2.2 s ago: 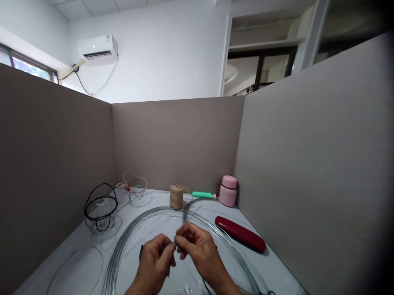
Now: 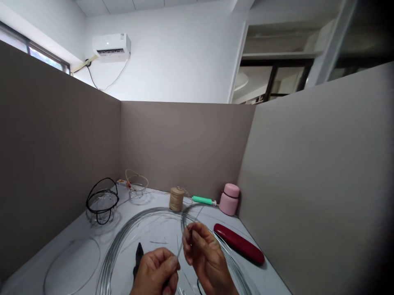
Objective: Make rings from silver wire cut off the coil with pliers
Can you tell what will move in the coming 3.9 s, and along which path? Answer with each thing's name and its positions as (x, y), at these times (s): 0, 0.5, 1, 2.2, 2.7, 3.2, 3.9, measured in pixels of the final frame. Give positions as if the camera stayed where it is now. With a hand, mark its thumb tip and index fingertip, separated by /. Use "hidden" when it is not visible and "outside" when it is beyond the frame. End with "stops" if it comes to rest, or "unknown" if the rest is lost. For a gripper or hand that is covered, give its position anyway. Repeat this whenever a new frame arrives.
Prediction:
thin silver wire piece: (182, 244) (183, 243) (186, 243) (176, 245) (175, 244) (175, 248) (184, 223)
left hand: (178, 253)/(176, 268) (179, 251)/(175, 266) (181, 250)/(176, 266) (173, 249)/(169, 266) (173, 251)/(169, 269) (173, 256)/(168, 274) (156, 235)/(156, 238)
right hand: (193, 231)/(190, 228) (194, 228)/(188, 238) (194, 227)/(188, 242) (181, 234)/(178, 231) (179, 231)/(177, 235) (178, 234)/(177, 239) (199, 220)/(200, 224)

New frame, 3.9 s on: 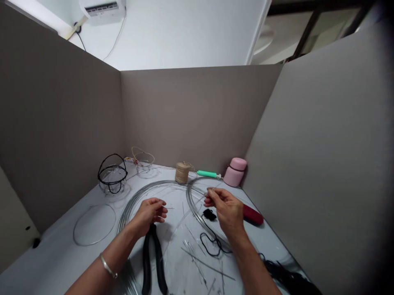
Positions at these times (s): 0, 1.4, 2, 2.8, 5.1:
thin silver wire piece: (192, 192) (180, 214) (181, 201) (179, 202) (157, 196)
left hand: (165, 201)/(165, 204) (168, 248)/(165, 253) (180, 197)/(179, 203) (175, 199)/(175, 207) (153, 197)/(162, 197)
right hand: (207, 189)/(208, 192) (203, 188)/(204, 189) (183, 199)/(182, 205) (187, 202)/(183, 196) unknown

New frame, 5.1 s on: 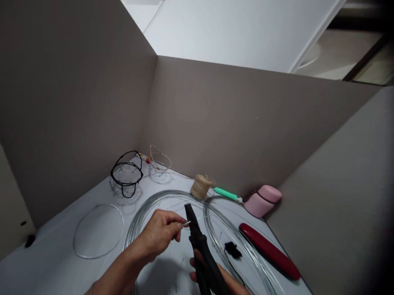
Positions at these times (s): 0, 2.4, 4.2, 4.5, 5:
black pliers with dark green handles: hidden (178, 265) (173, 246) stops
thin silver wire piece: (186, 224) (173, 203) (153, 202) (161, 206) (156, 190)
left hand: (183, 226)/(191, 226) (170, 207)/(173, 202) (149, 198)/(152, 200) (158, 203)/(156, 205) (140, 189)/(138, 193)

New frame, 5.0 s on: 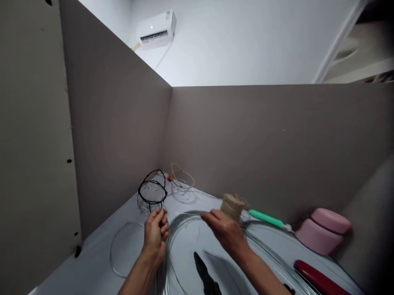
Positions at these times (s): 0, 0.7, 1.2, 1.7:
thin silver wire piece: (183, 211) (159, 204) stops
left hand: (169, 210)/(166, 214) (151, 200)/(152, 202) (150, 200)/(151, 201) (148, 201)/(148, 200)
right hand: (208, 219)/(201, 219) (183, 224)/(167, 208) (182, 229)/(170, 211) (179, 231)/(165, 215)

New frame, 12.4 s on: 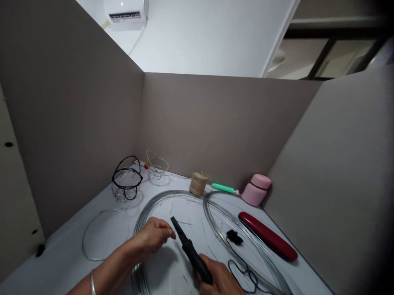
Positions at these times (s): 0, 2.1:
thin silver wire piece: (178, 244) (179, 224)
left hand: (176, 231)/(174, 237) (163, 198)/(169, 203)

